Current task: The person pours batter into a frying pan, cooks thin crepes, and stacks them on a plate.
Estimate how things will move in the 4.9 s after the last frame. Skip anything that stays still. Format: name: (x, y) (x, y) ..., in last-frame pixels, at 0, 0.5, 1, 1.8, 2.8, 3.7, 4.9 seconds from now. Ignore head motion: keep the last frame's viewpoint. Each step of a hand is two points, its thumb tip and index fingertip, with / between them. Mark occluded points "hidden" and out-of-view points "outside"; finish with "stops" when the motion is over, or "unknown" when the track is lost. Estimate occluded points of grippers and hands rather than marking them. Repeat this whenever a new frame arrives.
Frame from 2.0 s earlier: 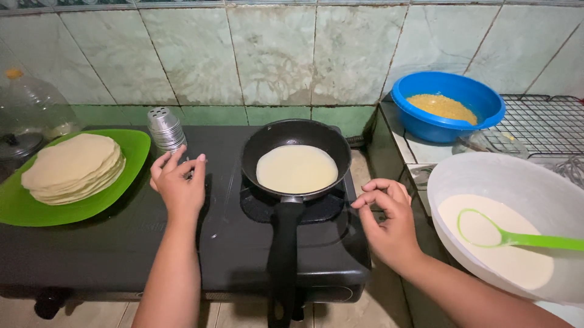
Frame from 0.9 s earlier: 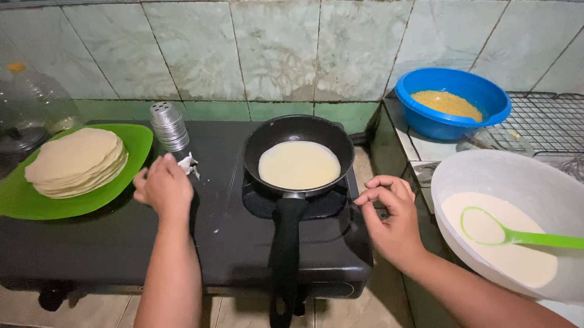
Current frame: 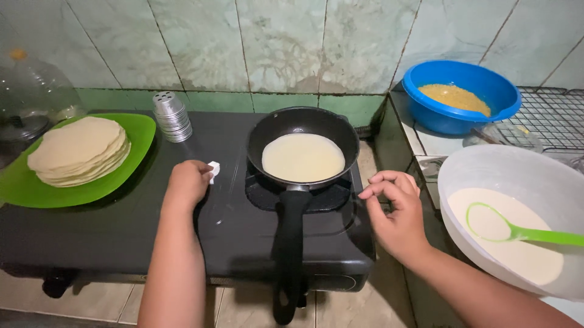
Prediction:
crumpled white tissue: (213, 170) (220, 176) (208, 215) (190, 187) (179, 199) (207, 213) (228, 259)
left hand: (211, 175)/(211, 168) (210, 179)/(222, 171) (196, 214)/(210, 210) (185, 187)/(190, 177) (177, 202)/(173, 189) (196, 223)/(208, 211) (223, 264)/(228, 255)

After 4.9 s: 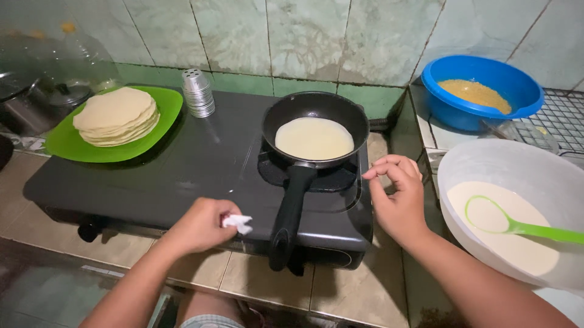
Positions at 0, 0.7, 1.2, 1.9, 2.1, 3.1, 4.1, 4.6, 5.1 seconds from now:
crumpled white tissue: (237, 223) (109, 179) (164, 167) (221, 139) (243, 138) (261, 207) (357, 225) (309, 224) (219, 241)
left hand: (233, 227)/(238, 220) (108, 182)/(106, 176) (152, 173)/(159, 168) (213, 140)/(217, 136) (234, 138)/(241, 135) (251, 207)/(261, 204) (354, 223)/(359, 221) (283, 232)/(305, 222) (217, 248)/(216, 229)

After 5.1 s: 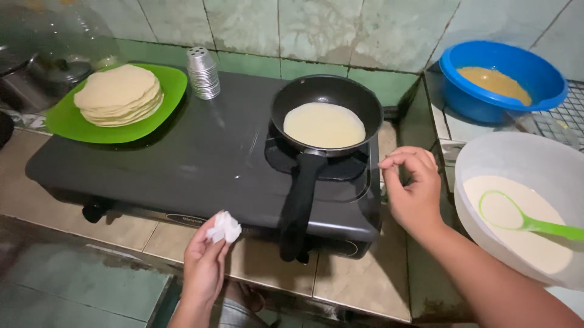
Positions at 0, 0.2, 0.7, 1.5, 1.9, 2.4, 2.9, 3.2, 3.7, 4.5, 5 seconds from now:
crumpled white tissue: (224, 228) (218, 244) (233, 257) hidden hidden hidden hidden (275, 273) (225, 214) (228, 187) (230, 186)
left hand: (221, 235)/(220, 216) (215, 251)/(216, 233) (226, 267)/(227, 250) (283, 264)/(282, 253) (282, 272)/(283, 265) (309, 290)/(308, 288) (297, 285)/(297, 280) (285, 278)/(283, 276) (224, 216)/(218, 208) (223, 188)/(222, 183) (231, 195)/(232, 189)

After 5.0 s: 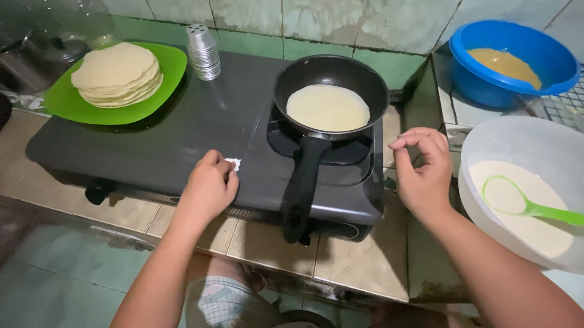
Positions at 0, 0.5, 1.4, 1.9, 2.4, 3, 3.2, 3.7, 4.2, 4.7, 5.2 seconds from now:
left hand: (234, 174)/(234, 168) (235, 146)/(235, 145) (228, 96)/(233, 84) (234, 98)/(224, 70) (238, 103)/(221, 68) (235, 111)/(220, 71) (234, 110)/(219, 72) (234, 108)/(217, 71) (235, 108)/(217, 71) (238, 111)/(222, 71) (241, 103)/(248, 79)
right hand: (398, 147)/(398, 147) (400, 147)/(398, 145) (397, 144)/(404, 134) (388, 149)/(404, 132) (407, 138)/(411, 126) (409, 138)/(424, 115) stops

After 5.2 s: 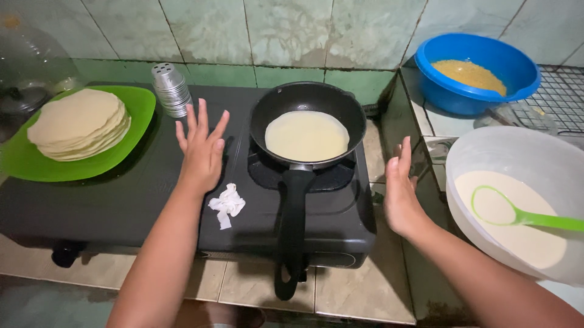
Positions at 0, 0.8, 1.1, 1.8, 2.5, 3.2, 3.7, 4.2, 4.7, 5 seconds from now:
left hand: (222, 139)/(227, 114) (225, 141)/(229, 127) (219, 140)/(224, 118) (220, 143)/(222, 141) (214, 139)/(214, 145) (213, 140)/(214, 146) (204, 144)/(205, 143) stops
right hand: (395, 160)/(409, 138) (382, 167)/(378, 146) (379, 170)/(373, 153) (378, 173)/(381, 169) (377, 172)/(383, 168) (376, 171)/(385, 166) (380, 169)/(391, 167) (388, 164)/(398, 164) (393, 161)/(400, 160) (395, 162)/(403, 164)

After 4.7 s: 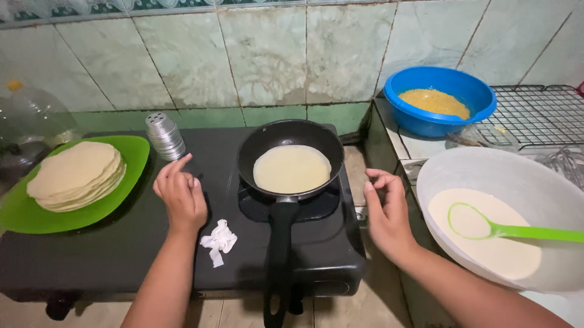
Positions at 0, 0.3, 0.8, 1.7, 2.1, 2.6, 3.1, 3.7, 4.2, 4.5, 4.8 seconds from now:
black frying pan: (291, 167) (291, 167) (291, 167) (297, 170) (296, 165) (189, 140) outside (25, 163) outside (38, 97) (186, 113)
thin pale crepe: (292, 169) (292, 169) (292, 169) (292, 169) (293, 169) (193, 149) outside (27, 217) stops
left hand: (196, 182)/(192, 183) (195, 184)/(194, 181) (198, 183)/(190, 181) (297, 231)/(301, 243) (300, 250)/(291, 260) (213, 281)/(212, 281) outside (35, 253)/(9, 264) (6, 220)/outside (86, 212)/(79, 224) (191, 247)/(182, 258)
right hand: (370, 187)/(377, 186) (372, 188)/(380, 189) (377, 189)/(381, 192) (380, 186)/(383, 188) (382, 185)/(385, 187) (386, 183)/(383, 184) (383, 185)/(383, 185) (384, 186)/(383, 186) (381, 192)/(383, 189) (360, 232)/(377, 220) (508, 220)/(529, 216)

